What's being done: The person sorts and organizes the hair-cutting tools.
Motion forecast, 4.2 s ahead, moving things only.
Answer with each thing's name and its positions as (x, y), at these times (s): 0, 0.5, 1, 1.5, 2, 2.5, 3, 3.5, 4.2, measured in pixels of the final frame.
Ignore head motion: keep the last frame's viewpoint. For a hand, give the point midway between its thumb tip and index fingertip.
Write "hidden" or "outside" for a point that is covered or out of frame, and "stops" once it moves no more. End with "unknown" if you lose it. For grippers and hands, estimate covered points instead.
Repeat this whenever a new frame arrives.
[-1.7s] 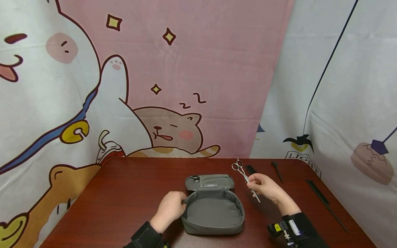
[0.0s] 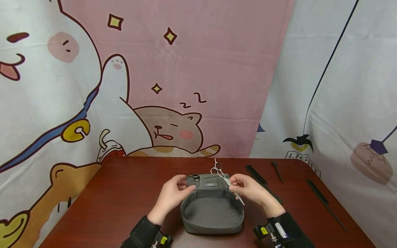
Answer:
silver hair scissors: (227, 181) (224, 185) (219, 189) (216, 193) (216, 193) (212, 190) (204, 185) (194, 181) (183, 181)
left hand: (192, 183) (197, 178) (203, 178) (206, 186) (205, 189) (201, 188) (192, 183) (182, 182) (171, 183)
right hand: (232, 188) (228, 192) (223, 195) (221, 197) (221, 197) (219, 189) (231, 174) (237, 171) unknown

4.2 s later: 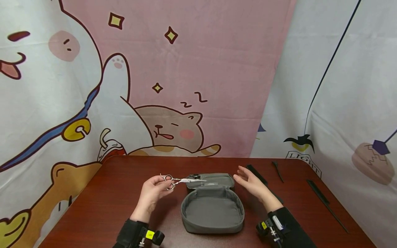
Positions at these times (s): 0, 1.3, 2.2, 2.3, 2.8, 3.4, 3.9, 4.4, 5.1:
silver hair scissors: (184, 180) (176, 181) (176, 182) (176, 182) (178, 181) (183, 180) (184, 180) (191, 180) (196, 181)
left hand: (172, 182) (164, 184) (163, 185) (163, 185) (165, 184) (171, 183) (172, 183) (181, 183) (185, 182)

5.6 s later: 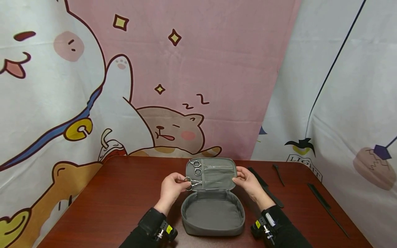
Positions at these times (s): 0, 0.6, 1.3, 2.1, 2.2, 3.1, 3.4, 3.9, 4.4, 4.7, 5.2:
left hand: (189, 184) (192, 181) (194, 179) (191, 180) (191, 180) (194, 179) (192, 176) (189, 181) (192, 196) (192, 201) (188, 206)

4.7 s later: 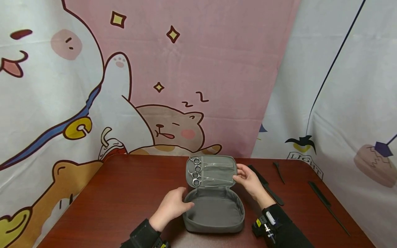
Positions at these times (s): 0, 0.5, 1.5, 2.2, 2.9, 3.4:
left hand: (192, 199) (188, 204) stops
right hand: (236, 172) (236, 172) (234, 178) (236, 181) (255, 180) (272, 180)

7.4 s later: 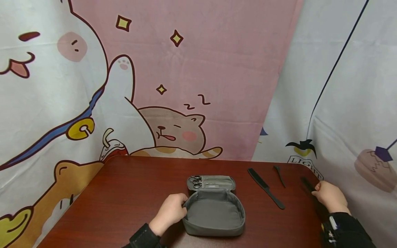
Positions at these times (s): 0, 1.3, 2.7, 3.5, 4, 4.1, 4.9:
black rat-tail comb: (313, 192) (276, 171) (233, 170) (220, 176) (217, 178) (216, 178) (212, 179)
left hand: (188, 209) (188, 208) (217, 181) (220, 182) (219, 182) (219, 182) (214, 182)
right hand: (319, 193) (282, 166) (242, 166) (227, 169) (224, 172) (223, 172) (228, 173)

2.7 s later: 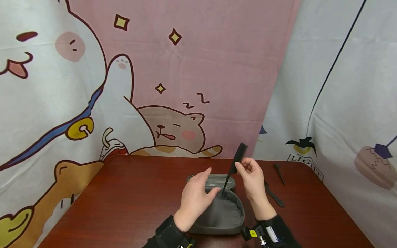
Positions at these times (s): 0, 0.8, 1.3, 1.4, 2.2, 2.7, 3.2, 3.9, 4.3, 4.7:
black rat-tail comb: (233, 169) (220, 175) (216, 177) (216, 177) (211, 178) (208, 182) (208, 189) (210, 200) (211, 206) (211, 209)
left hand: (217, 179) (220, 180) (219, 180) (218, 180) (214, 180) (211, 184) (211, 191) (212, 203) (212, 209) (211, 212)
right hand: (241, 164) (227, 168) (223, 170) (223, 171) (228, 172) (236, 181) (240, 190) (242, 203) (243, 206) (245, 207)

